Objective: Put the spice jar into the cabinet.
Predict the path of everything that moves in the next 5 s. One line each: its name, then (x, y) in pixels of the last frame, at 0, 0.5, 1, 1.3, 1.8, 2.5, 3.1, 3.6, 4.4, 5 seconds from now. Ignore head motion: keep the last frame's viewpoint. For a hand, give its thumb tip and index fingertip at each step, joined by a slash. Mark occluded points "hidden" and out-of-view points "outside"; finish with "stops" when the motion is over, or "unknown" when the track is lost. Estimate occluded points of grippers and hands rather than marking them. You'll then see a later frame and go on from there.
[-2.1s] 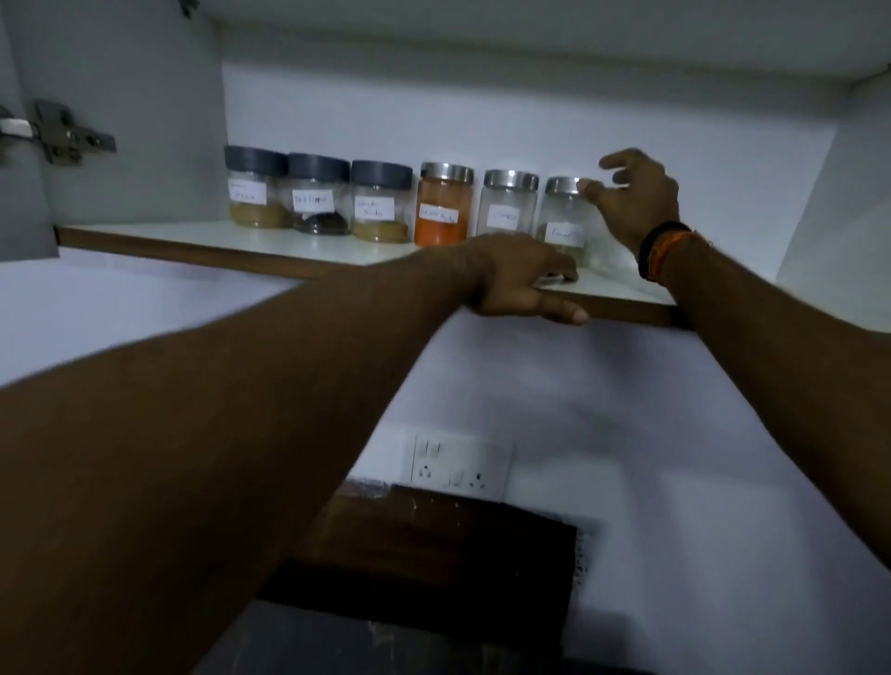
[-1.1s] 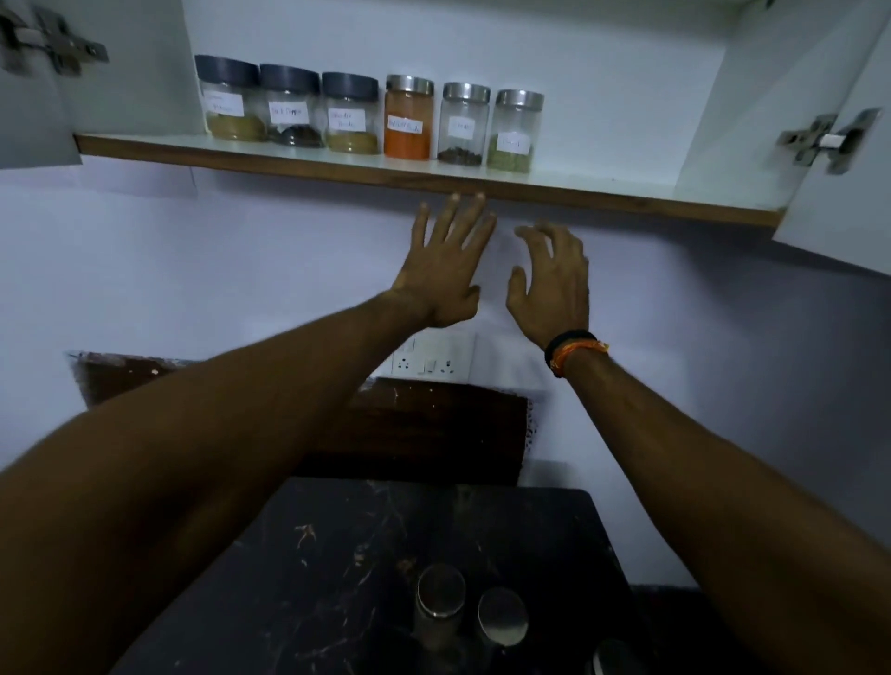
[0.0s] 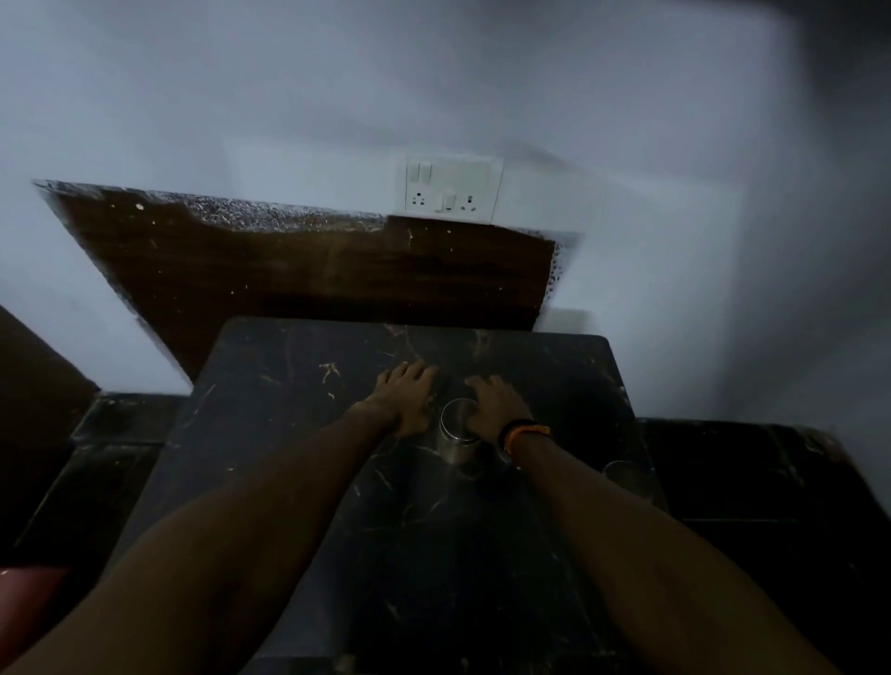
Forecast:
steel-lidded cinnamon jar: (457, 431) (457, 431) (458, 411) (468, 372) (513, 272) (581, 151) outside outside outside outside
left hand: (433, 417)/(434, 362) (426, 440)/(420, 391) (408, 413)/(420, 422) (427, 369)/(462, 381) (488, 292)/(492, 276) (556, 191)/(552, 163) (675, 41)/outside outside outside outside
right hand: (462, 415)/(471, 380) (441, 440)/(462, 393) (467, 409)/(455, 365) (493, 365)/(468, 315) (528, 234)/(524, 209) (637, 83)/(610, 71) outside outside outside outside

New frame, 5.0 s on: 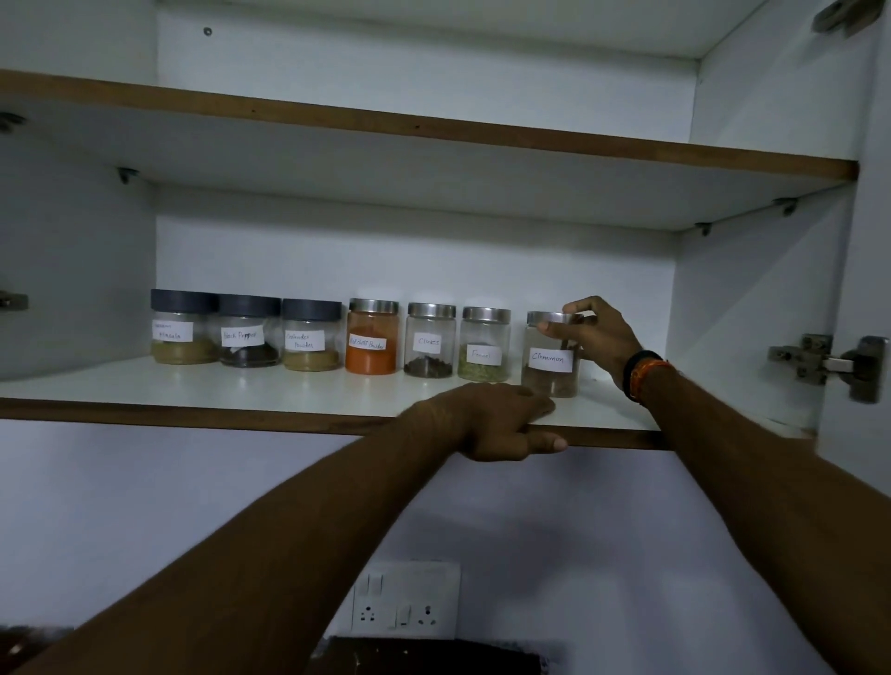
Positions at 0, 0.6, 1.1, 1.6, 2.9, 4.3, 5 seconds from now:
left hand: (562, 436)/(551, 399) (561, 436)/(545, 405) (560, 433)/(548, 400) (562, 436)/(553, 399) outside outside outside
right hand: (541, 325)/(563, 317) (533, 324)/(548, 313) (530, 322)/(548, 313) (552, 338)/(560, 334) outside outside outside

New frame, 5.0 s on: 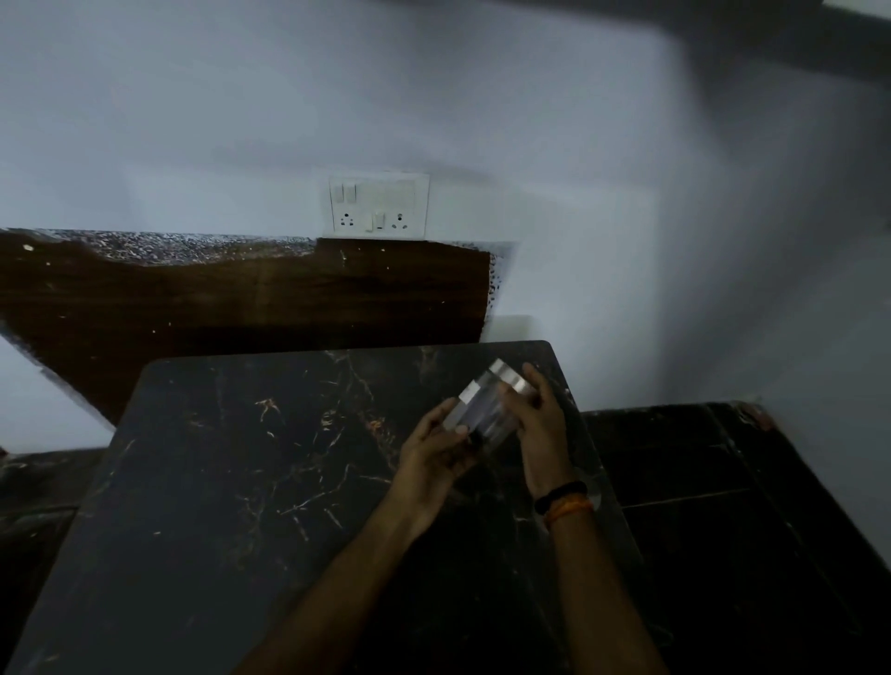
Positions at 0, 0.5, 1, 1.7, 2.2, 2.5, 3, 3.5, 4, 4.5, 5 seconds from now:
steel-lidded black pepper jar: (489, 404) (542, 377) (551, 326) (667, 66) outside outside outside outside outside outside outside
left hand: (469, 430)/(464, 403) (505, 395)/(505, 369) (542, 369)/(518, 310) (636, 147)/(608, 57) outside outside outside outside outside outside outside
right hand: (499, 391)/(522, 365) (563, 353)/(564, 327) (581, 285)/(569, 259) outside outside outside outside outside outside outside outside

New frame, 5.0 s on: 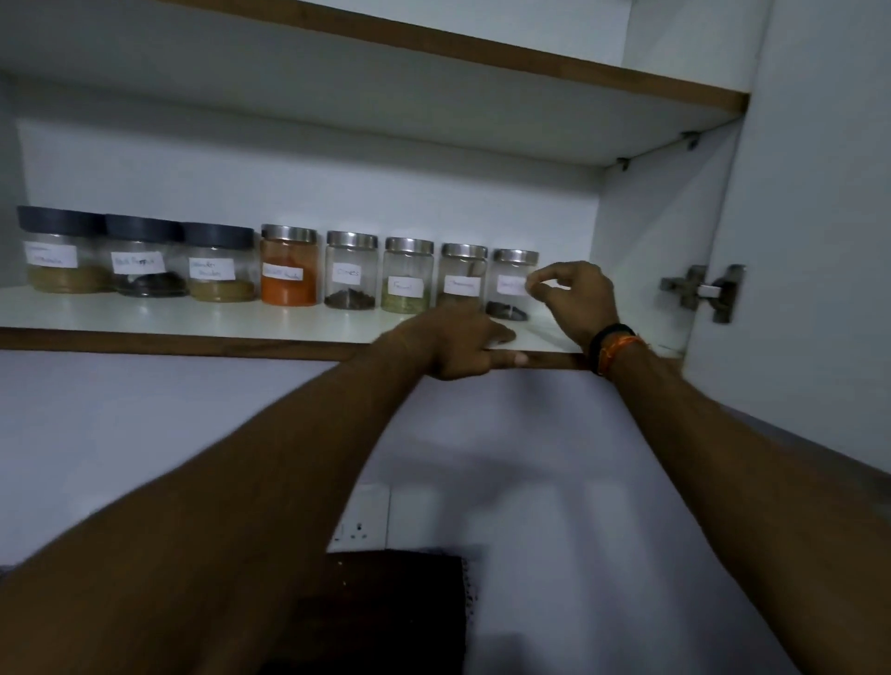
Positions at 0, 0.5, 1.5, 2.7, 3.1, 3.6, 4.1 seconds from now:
left hand: (522, 354)/(514, 334) (517, 409)/(521, 341) outside outside outside outside outside
right hand: (528, 285)/(526, 283) (577, 418)/(572, 389) outside outside outside outside (549, 661)/(543, 612)

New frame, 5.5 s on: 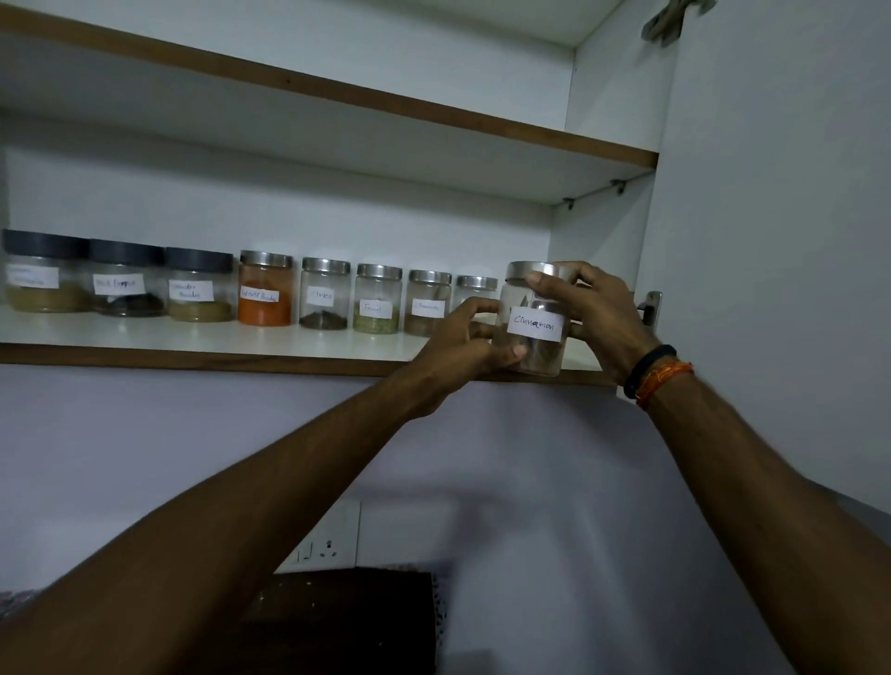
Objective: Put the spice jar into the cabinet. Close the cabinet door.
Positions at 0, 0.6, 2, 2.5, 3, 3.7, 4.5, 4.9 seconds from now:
steel-lidded cinnamon jar: (533, 319) (533, 317) (508, 310) (514, 305) stops
left hand: (523, 349)/(506, 311) (497, 373)/(495, 348) (497, 371)/(497, 347) (500, 373)/(499, 349) (488, 374)/(479, 350) (185, 513)/(218, 399) unknown
right hand: (532, 277)/(538, 277) (528, 287)/(546, 283) (510, 286)/(524, 280) (532, 285)/(542, 286) (520, 331)/(520, 326) (324, 426)/(339, 367) outside unknown

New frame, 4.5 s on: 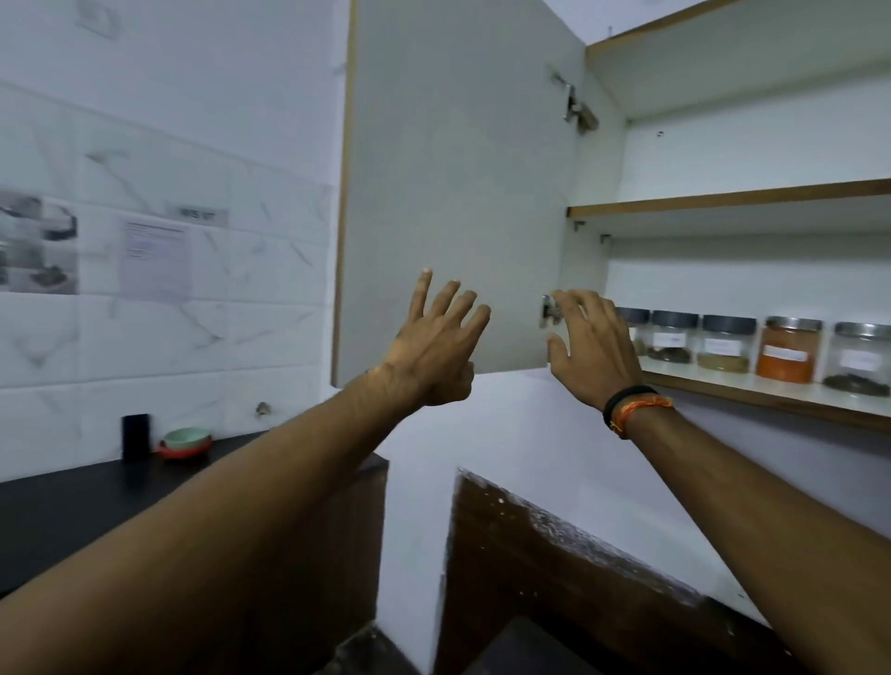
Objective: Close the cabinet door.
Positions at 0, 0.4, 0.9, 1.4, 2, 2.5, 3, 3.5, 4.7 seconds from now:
wood-grain cabinet door with white inner face: (457, 195) (457, 195) (448, 173) (444, 166) (553, 139) (673, 172) (691, 191) (697, 199) (685, 227)
left hand: (469, 359)/(481, 304) (369, 329)/(376, 255) (370, 316)/(351, 227) (385, 312)/(360, 225) (546, 324)/(535, 220) (783, 374)/(779, 256) (861, 400)/(820, 286) (856, 413)/(823, 307) (818, 421)/(818, 333)
right hand: (557, 342)/(559, 299) (443, 263)/(440, 217) (340, 164)/(372, 112) (346, 181)/(386, 99) (526, 158)/(583, 52) (786, 178)/(847, 91) (833, 235)/(821, 175) (851, 274)/(855, 209) (839, 328)/(847, 266)

